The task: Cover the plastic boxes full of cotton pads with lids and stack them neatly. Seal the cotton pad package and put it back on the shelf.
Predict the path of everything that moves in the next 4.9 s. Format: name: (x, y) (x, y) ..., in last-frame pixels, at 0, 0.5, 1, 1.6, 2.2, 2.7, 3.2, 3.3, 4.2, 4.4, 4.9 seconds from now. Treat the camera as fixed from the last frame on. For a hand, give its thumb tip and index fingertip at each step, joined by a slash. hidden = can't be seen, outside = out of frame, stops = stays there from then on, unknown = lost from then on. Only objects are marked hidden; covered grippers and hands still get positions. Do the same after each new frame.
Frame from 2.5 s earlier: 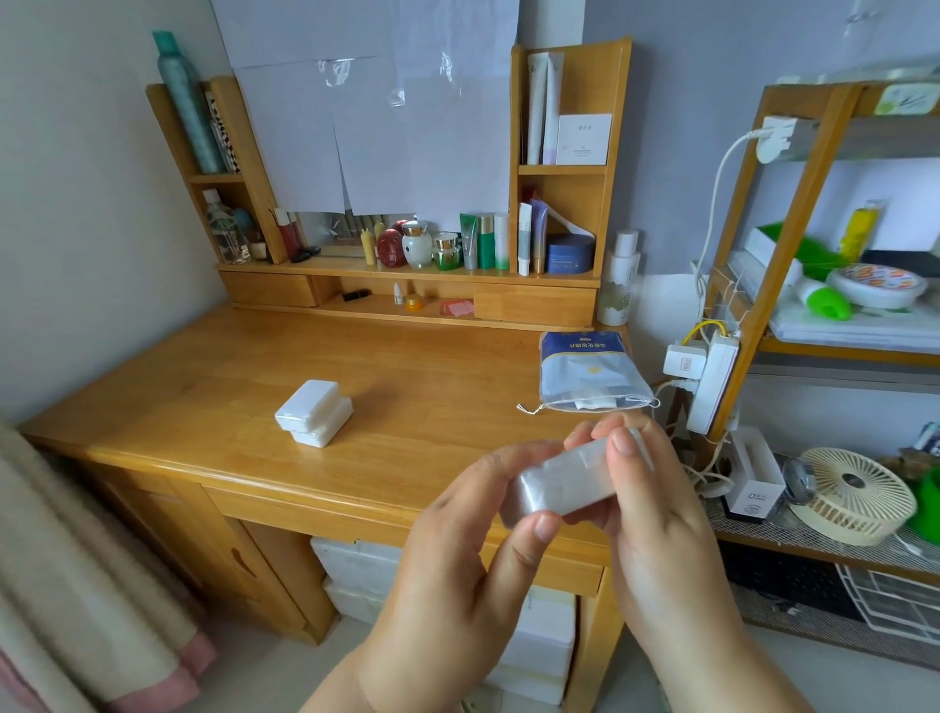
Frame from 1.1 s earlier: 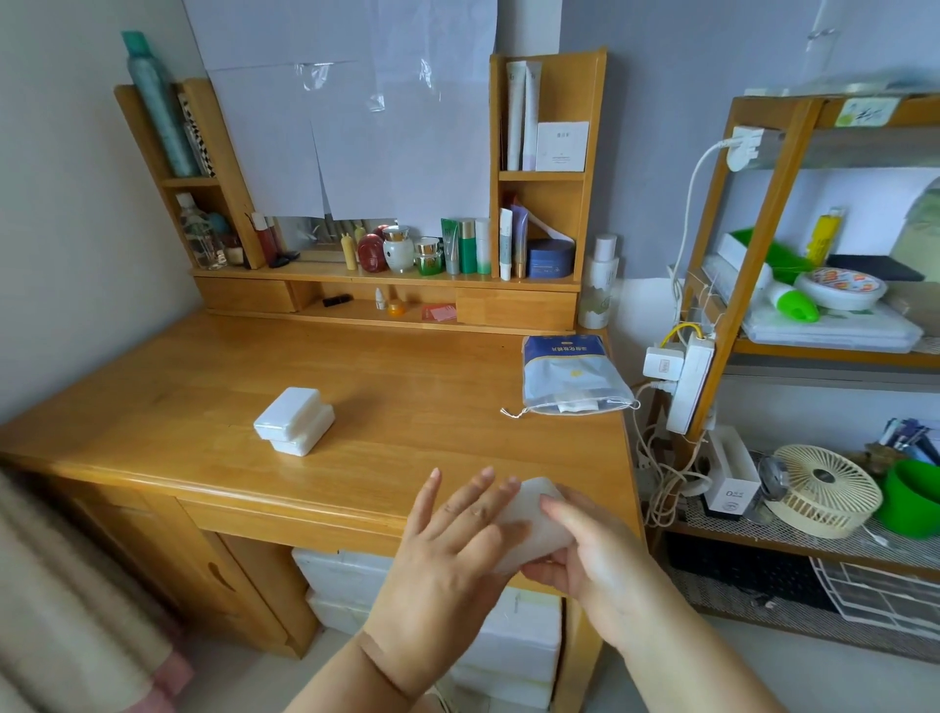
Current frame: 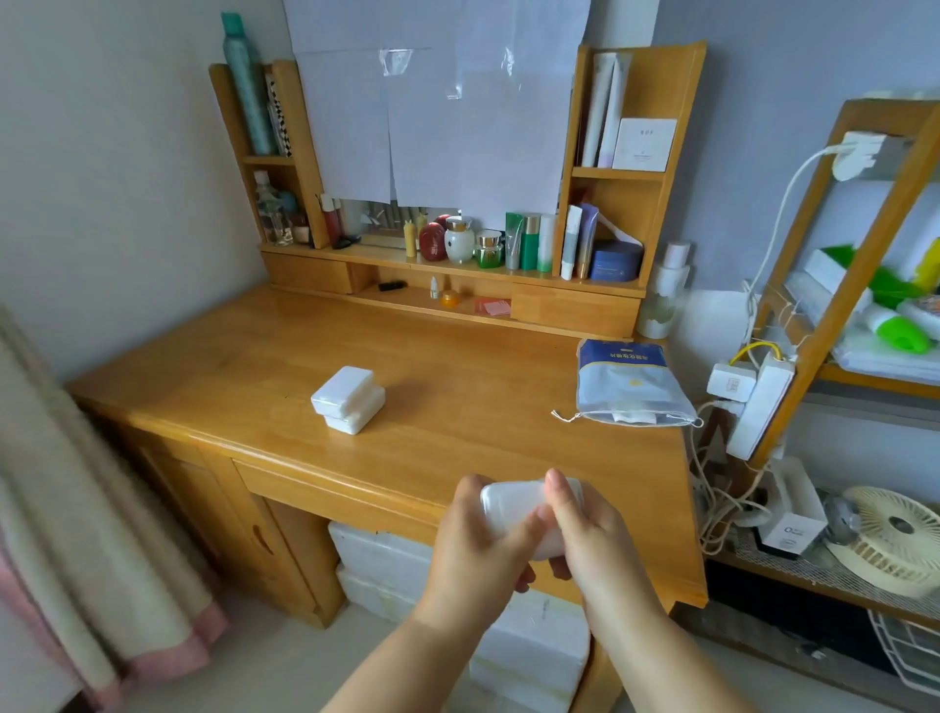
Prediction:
white plastic cotton pad box: (526, 512) (400, 410) (337, 375) (357, 371) (335, 368) (291, 293) (296, 271) stops
left hand: (551, 504)/(514, 500) (416, 437)/(390, 387) (363, 403)/(323, 364) (355, 386)/(306, 390) (314, 362)/(296, 373) (271, 283)/(263, 292) (279, 263)/(291, 267) (283, 262)/(294, 270) (355, 314)/(359, 306) (441, 321)/(448, 314) (580, 408)/(577, 372)
right hand: (546, 466)/(540, 507) (413, 391)/(412, 407) (355, 358)/(356, 355) (367, 353)/(378, 352) (343, 354)/(344, 365) (308, 290)/(303, 292) (311, 272)/(302, 272) (312, 272)/(305, 277) (454, 317)/(444, 311) (570, 336)/(562, 328) (674, 424)/(674, 406)

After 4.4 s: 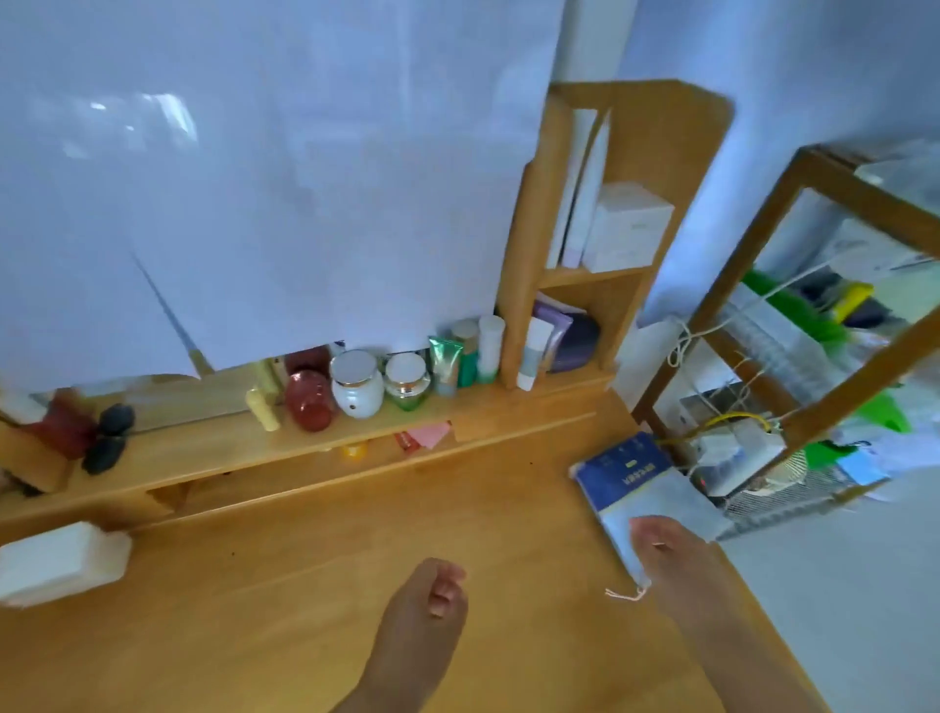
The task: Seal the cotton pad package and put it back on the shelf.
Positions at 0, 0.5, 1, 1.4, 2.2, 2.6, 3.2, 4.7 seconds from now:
blue and white drawstring cotton pad bag: (646, 503) (645, 502) (594, 601) outside outside outside (494, 655) (649, 646)
left hand: (453, 595)/(466, 587) (643, 584)/(606, 525) (481, 608)/(503, 647) outside unknown
right hand: (634, 537)/(622, 533) (705, 531)/(687, 501) (649, 550)/(653, 558) (687, 572)/(650, 588) outside outside (682, 393)/(699, 413) (731, 557)/(707, 587)

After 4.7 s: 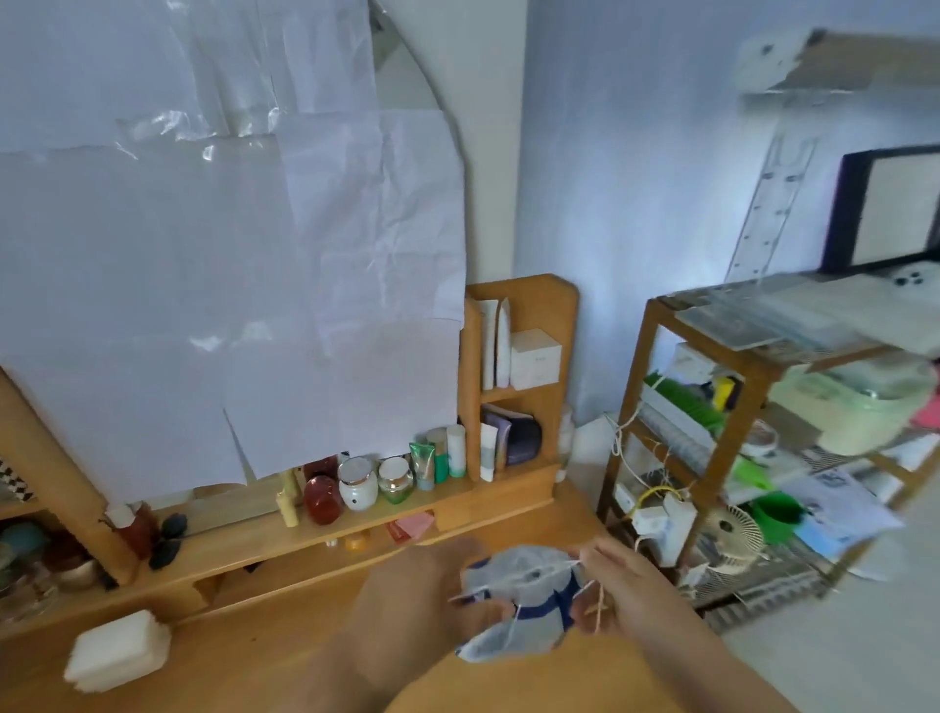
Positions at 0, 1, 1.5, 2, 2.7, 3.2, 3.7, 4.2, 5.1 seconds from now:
blue and white drawstring cotton pad bag: (519, 603) outside outside outside outside outside outside outside outside
left hand: (512, 608)/(495, 543) outside outside outside outside outside outside outside outside
right hand: (575, 556)/(562, 575) outside outside outside outside outside outside outside outside

